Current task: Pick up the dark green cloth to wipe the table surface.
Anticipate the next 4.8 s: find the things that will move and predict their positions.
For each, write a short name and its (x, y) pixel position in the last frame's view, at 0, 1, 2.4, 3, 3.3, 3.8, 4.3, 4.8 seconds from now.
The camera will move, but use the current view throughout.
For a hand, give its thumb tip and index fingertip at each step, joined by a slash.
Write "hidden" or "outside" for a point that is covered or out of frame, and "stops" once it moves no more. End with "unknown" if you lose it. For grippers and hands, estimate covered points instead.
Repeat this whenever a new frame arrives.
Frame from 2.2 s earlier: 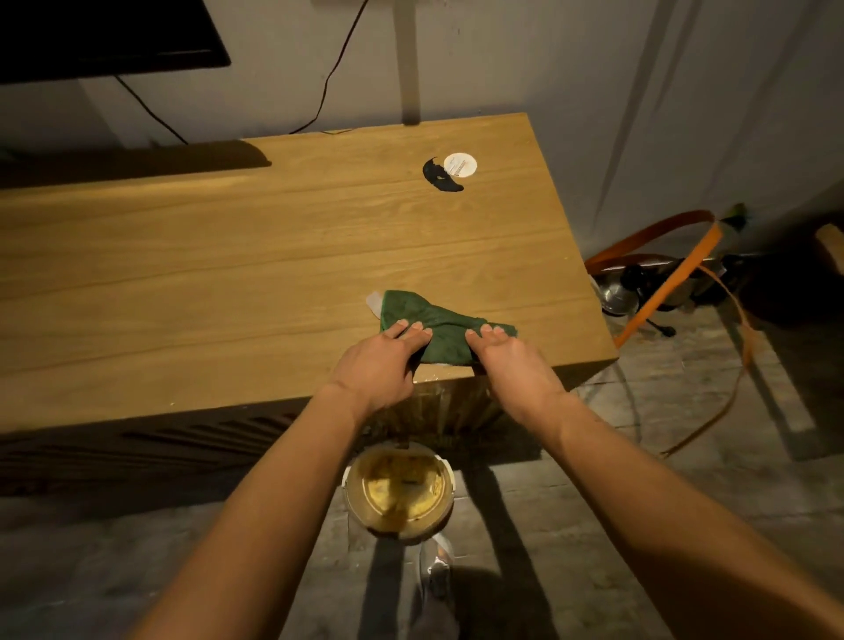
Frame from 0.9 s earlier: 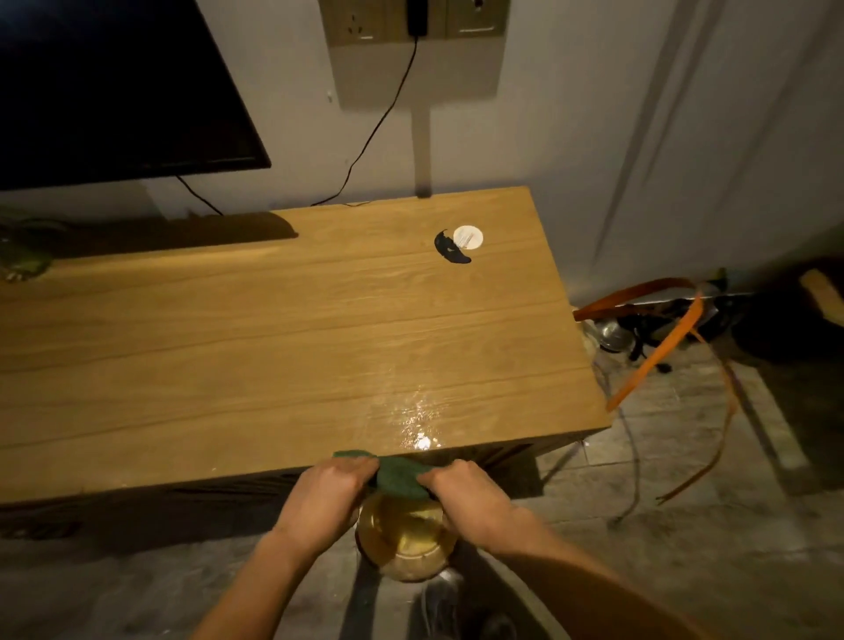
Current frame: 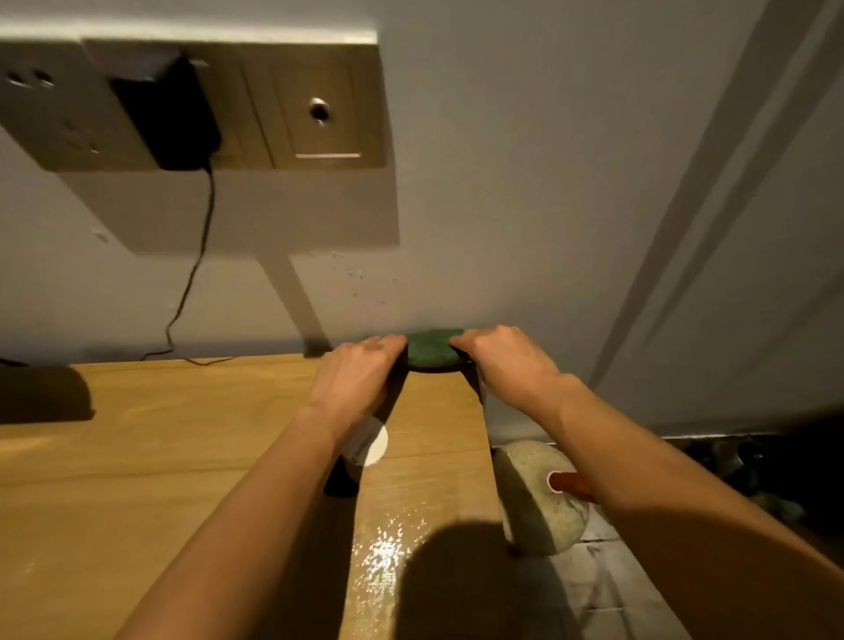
dark green cloth: (433, 350) (431, 461) outside outside outside outside outside outside
left hand: (384, 368)/(395, 356) (399, 487)/(416, 453) outside unknown
right hand: (481, 363)/(458, 352) (488, 502)/(462, 468) outside outside outside outside outside outside

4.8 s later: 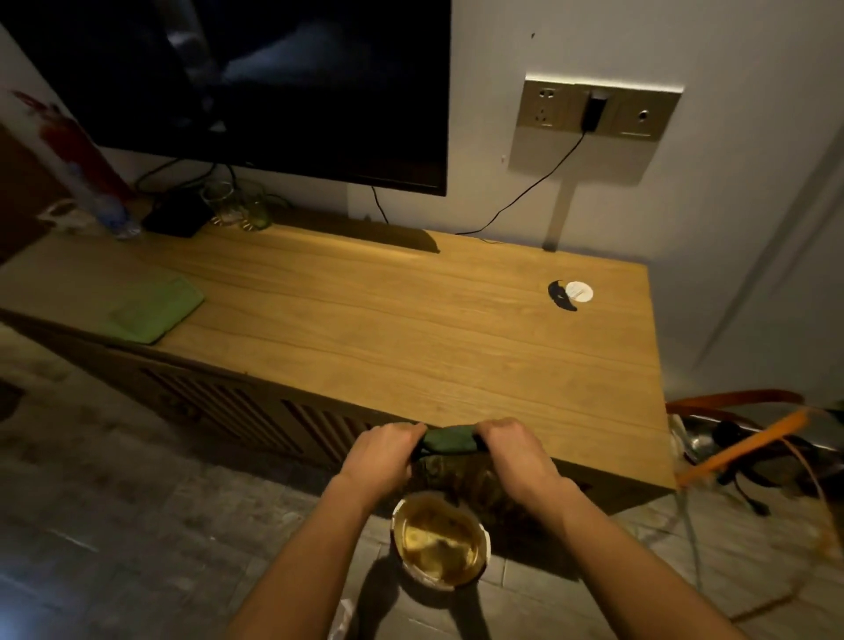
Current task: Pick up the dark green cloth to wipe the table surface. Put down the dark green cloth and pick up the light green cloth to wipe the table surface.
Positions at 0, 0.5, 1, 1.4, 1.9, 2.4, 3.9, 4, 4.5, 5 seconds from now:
dark green cloth: (450, 441) (322, 323) (159, 265) (167, 254) (200, 263) stops
light green cloth: (156, 310) (156, 310) (156, 310) (156, 310) (156, 310) (158, 300) (350, 237) (356, 230) (330, 272) (304, 350)
left hand: (409, 460)/(423, 440) (257, 335)/(279, 309) (74, 271)/(101, 249) (110, 243)/(132, 235) (162, 260)/(174, 241) (150, 312)/(165, 297) (347, 240)/(350, 236) (352, 238)/(354, 241) (330, 277)/(333, 260) (302, 364)/(307, 338)
right hand: (487, 455)/(475, 440) (353, 332)/(335, 320) (159, 262)/(149, 250) (169, 247)/(163, 239) (195, 264)/(200, 253) (143, 326)/(167, 307) (350, 240)/(366, 237) (354, 238)/(365, 241) (334, 278)/(350, 262) (306, 365)/(327, 340)

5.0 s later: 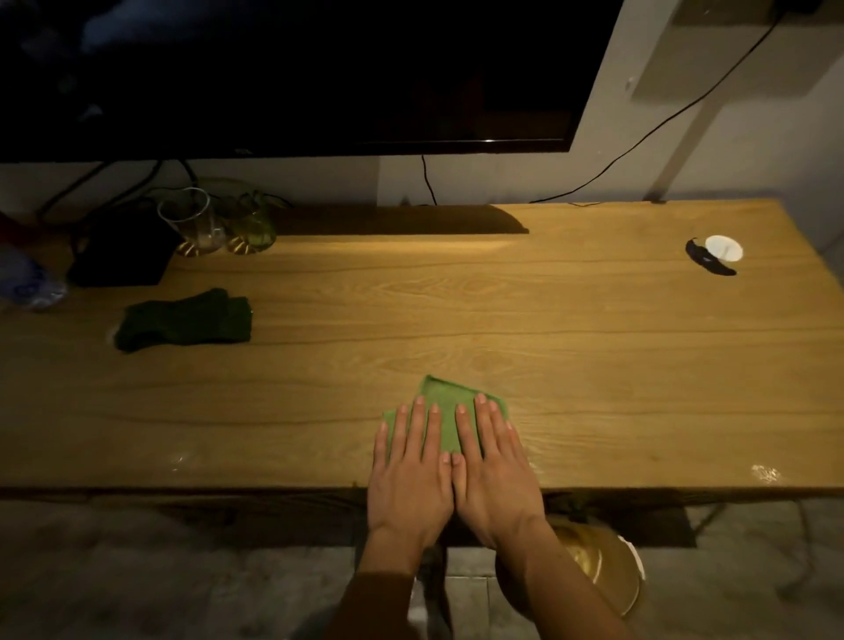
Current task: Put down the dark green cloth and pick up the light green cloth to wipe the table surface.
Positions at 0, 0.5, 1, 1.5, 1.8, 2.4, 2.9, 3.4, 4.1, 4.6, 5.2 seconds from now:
light green cloth: (447, 429) (455, 290) (461, 240) (479, 363) (496, 431) (494, 275) (496, 237) (518, 355) (545, 355) (538, 232) (566, 355)
left hand: (448, 450)/(432, 404) (456, 279)/(441, 255) (460, 229)/(448, 223) (481, 370)/(465, 335) (508, 456)/(487, 415) (503, 253)/(487, 236) (502, 225)/(488, 204) (529, 360)/(513, 325) (565, 352)/(546, 318) (548, 222)/(533, 198) (587, 364)/(567, 329)
right hand: (456, 450)/(468, 402) (460, 281)/(469, 251) (462, 231)/(470, 217) (489, 369)/(497, 332) (514, 457)/(523, 416) (507, 256)/(509, 233) (505, 222)/(507, 214) (543, 360)/(548, 323) (574, 353)/(582, 318) (555, 219)/(559, 199) (601, 364)/(600, 327)

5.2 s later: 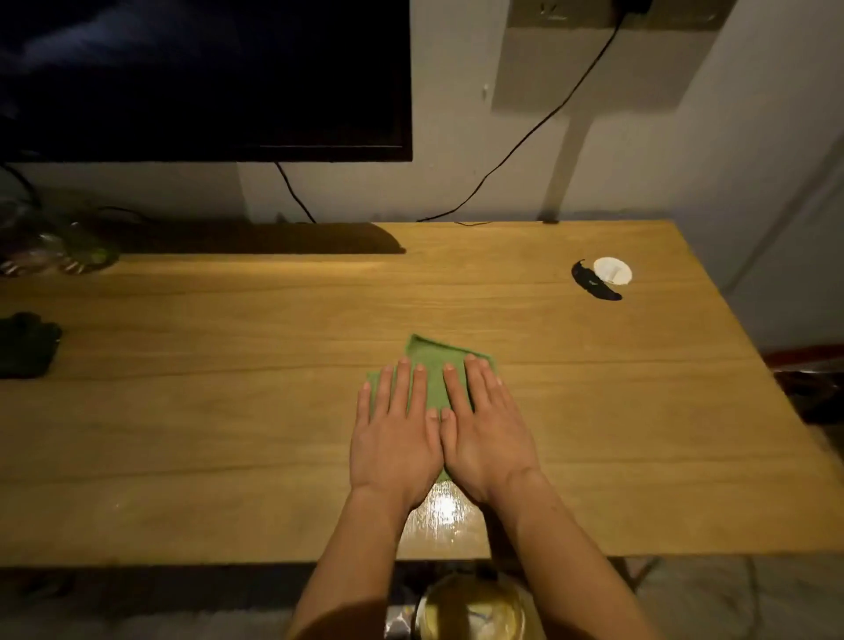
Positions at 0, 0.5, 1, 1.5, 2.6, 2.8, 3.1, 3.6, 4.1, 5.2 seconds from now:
light green cloth: (435, 392) (479, 487) (473, 267) (484, 254) (546, 322) (535, 256) (534, 237) (555, 295) (649, 516) (591, 246)
left hand: (429, 407)/(417, 364) (482, 508)/(459, 445) (473, 268)/(461, 242) (482, 257)/(471, 233) (543, 328)/(527, 294) (532, 259)/(519, 233) (531, 233)/(518, 213) (553, 303)/(537, 272) (661, 554)/(620, 490) (588, 245)/(575, 221)
right hand: (446, 406)/(453, 361) (490, 504)/(503, 445) (483, 269)/(489, 243) (493, 258)/(498, 234) (560, 326)/(559, 292) (546, 257)/(547, 232) (546, 231)/(546, 210) (569, 301)/(568, 271) (677, 549)/(663, 497) (604, 244)/(606, 218)

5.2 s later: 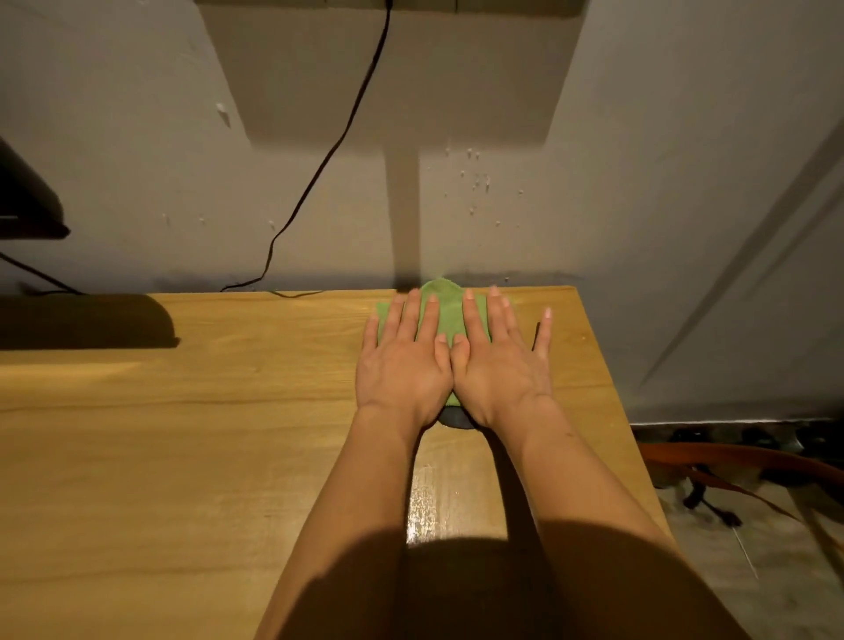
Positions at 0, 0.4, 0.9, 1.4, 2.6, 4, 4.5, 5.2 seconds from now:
light green cloth: (448, 333) (484, 561) outside (557, 381) outside (473, 337) outside hidden
left hand: (440, 334)/(431, 294) (474, 587)/(452, 495) outside (560, 394)/(531, 344) outside (468, 369)/(456, 338) outside unknown
right hand: (461, 334)/(472, 291) (499, 584)/(513, 496) outside (576, 394)/(583, 343) outside (482, 363)/(501, 317) outside unknown

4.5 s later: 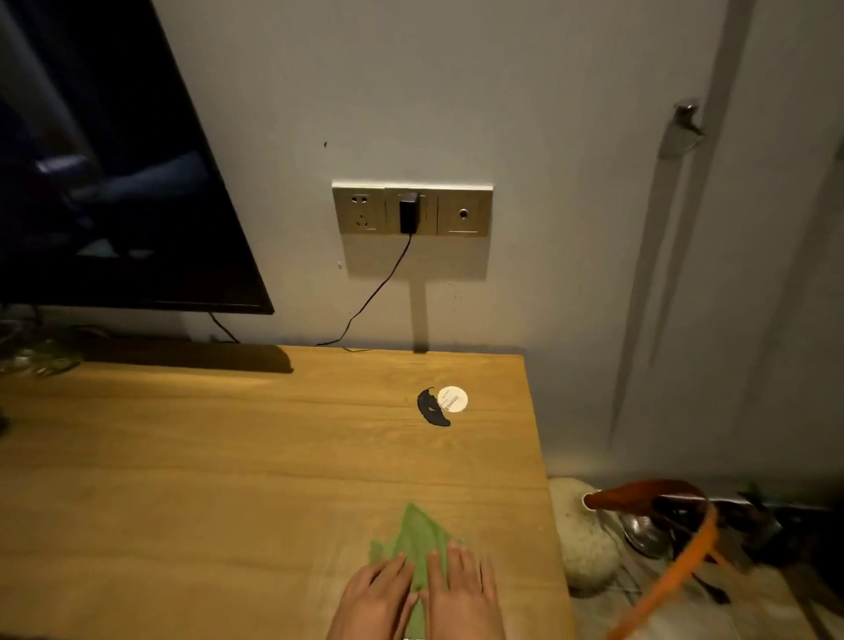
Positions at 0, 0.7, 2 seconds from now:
light green cloth: (415, 552) outside outside
left hand: (423, 585)/(425, 590) outside outside
right hand: outside/(441, 608) outside outside

